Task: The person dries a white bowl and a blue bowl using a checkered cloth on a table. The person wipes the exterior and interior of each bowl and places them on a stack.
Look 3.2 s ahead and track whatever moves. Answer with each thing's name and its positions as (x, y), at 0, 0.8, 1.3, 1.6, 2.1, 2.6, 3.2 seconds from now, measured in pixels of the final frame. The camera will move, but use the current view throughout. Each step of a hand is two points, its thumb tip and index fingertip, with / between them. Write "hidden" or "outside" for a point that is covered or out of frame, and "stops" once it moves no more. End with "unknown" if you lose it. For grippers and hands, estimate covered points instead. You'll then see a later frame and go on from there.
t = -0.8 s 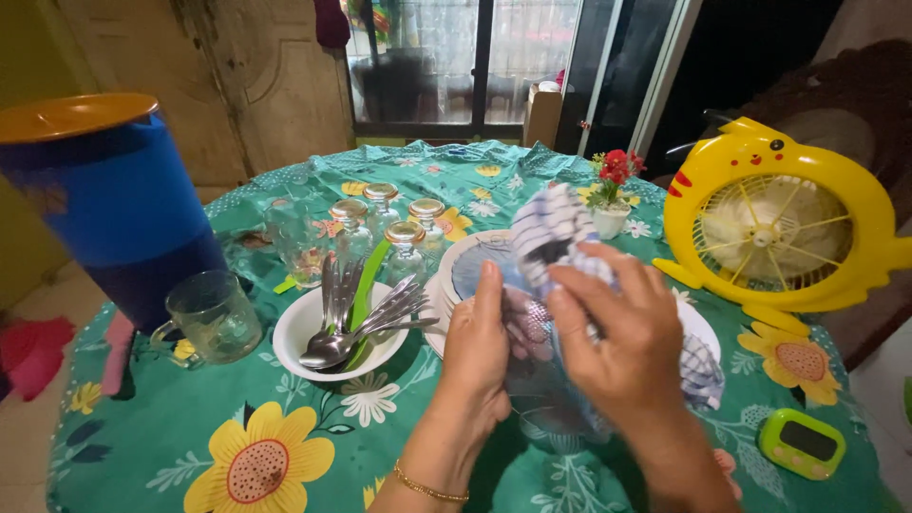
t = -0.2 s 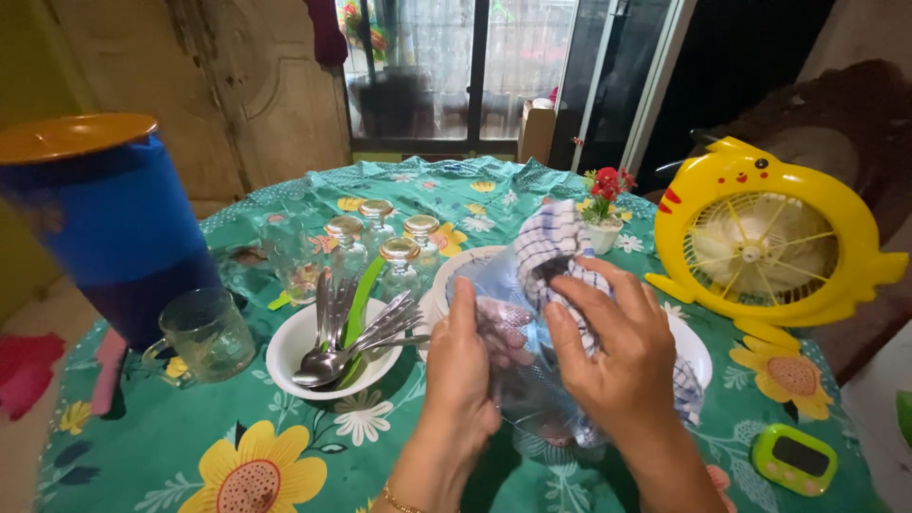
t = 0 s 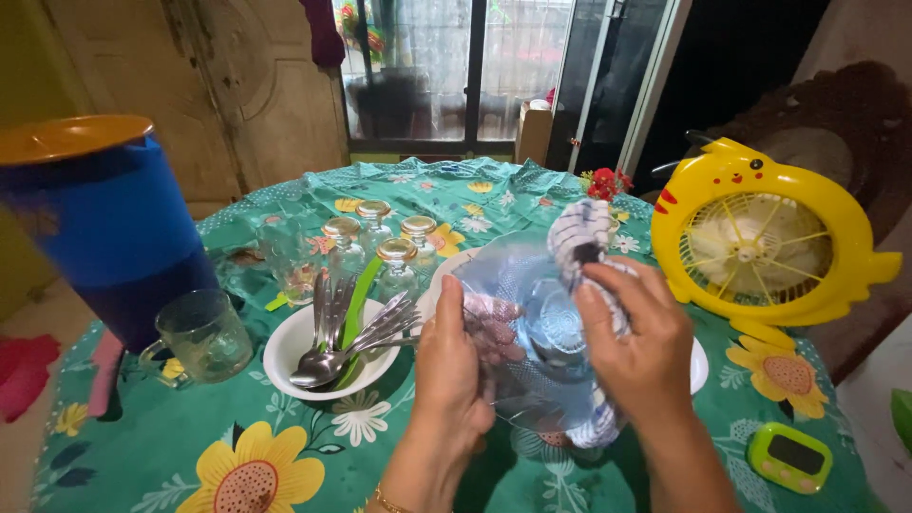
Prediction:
translucent blue bowl: (544, 333) (544, 350) (519, 356) (541, 331) (556, 352) (565, 333) (525, 354)
blue and white checkered cloth: (587, 268) (566, 258) (526, 279) (504, 287) (582, 258) (616, 269) (522, 268)
left hand: (444, 281)/(498, 306) (470, 291)/(514, 320) (452, 291)/(496, 283) (453, 295)/(498, 289) (469, 288)/(528, 324) (459, 284)/(513, 316) (455, 288)/(503, 307)
right hand: (584, 295)/(588, 272) (559, 313)/(560, 285) (521, 334)/(522, 303) (495, 350)/(493, 319) (579, 315)/(580, 279) (622, 288)/(641, 239) (541, 324)/(530, 293)

